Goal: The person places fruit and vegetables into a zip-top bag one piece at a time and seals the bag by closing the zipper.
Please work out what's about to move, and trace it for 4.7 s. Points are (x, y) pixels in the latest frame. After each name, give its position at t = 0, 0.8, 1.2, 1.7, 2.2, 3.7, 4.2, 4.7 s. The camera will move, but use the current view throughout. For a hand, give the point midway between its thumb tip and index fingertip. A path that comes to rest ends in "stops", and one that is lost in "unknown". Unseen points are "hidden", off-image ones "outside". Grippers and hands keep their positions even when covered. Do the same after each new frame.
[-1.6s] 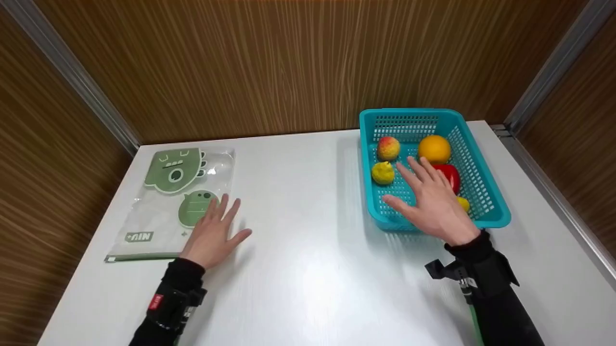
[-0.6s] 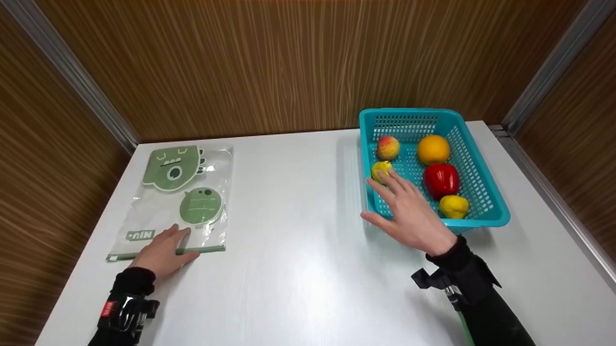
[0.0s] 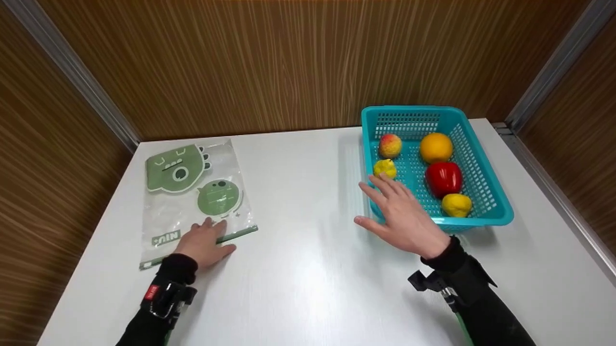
clear zip-top bag with green print: (194, 199) (201, 201) (217, 196) (242, 192) (248, 189) (259, 190) stops
left hand: (235, 230) (230, 238) (250, 224) (281, 215) (283, 214) (288, 213) (287, 210) (277, 197)

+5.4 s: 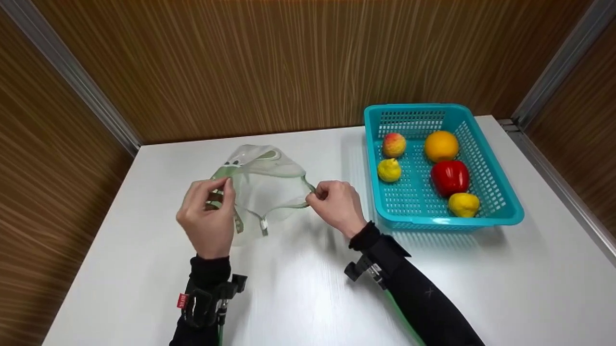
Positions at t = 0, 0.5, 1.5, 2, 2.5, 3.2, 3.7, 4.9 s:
left hand: (235, 179) (271, 192) (265, 188) (269, 190) (274, 191) stops
right hand: (319, 197) (311, 204) (305, 204) (316, 196) (359, 179) (434, 167) (457, 181) (456, 205)

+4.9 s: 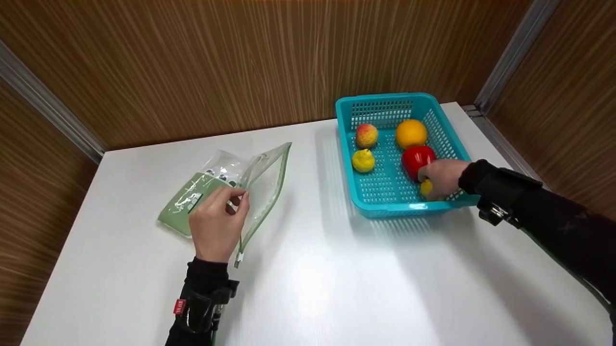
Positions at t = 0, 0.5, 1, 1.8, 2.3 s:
yellow lemon: (430, 187) (428, 189) (429, 188) (399, 166) hidden
right hand: (428, 190) (428, 193) (433, 193) (399, 173) unknown

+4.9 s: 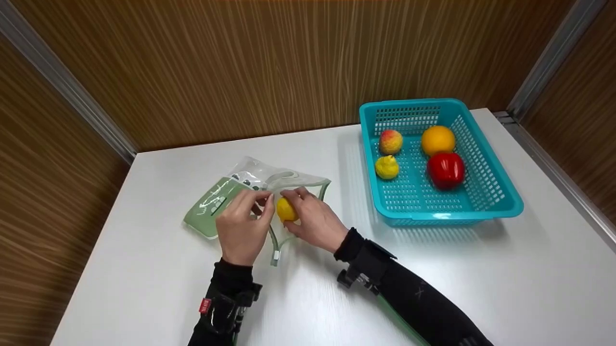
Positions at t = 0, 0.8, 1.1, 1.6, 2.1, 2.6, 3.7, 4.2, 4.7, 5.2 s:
yellow lemon: (288, 209) (271, 204) stops
right hand: (288, 206) (293, 210) (304, 213) (341, 206) (397, 188) (440, 161) (443, 174) (444, 178) (447, 179) (438, 165)

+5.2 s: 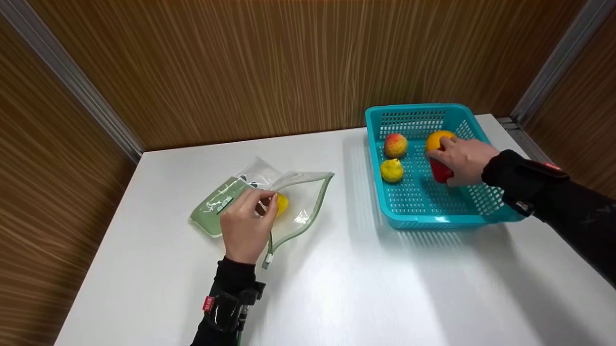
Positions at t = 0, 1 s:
red bell pepper: (445, 166) (404, 155)
right hand: (442, 170) (406, 159)

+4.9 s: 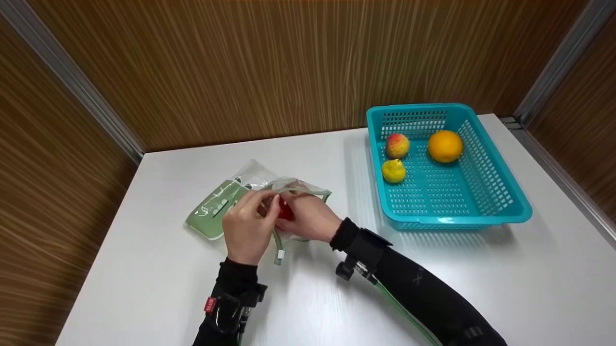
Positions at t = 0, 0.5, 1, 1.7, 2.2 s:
right hand: (280, 208) (302, 219) (318, 211) (371, 191) unknown

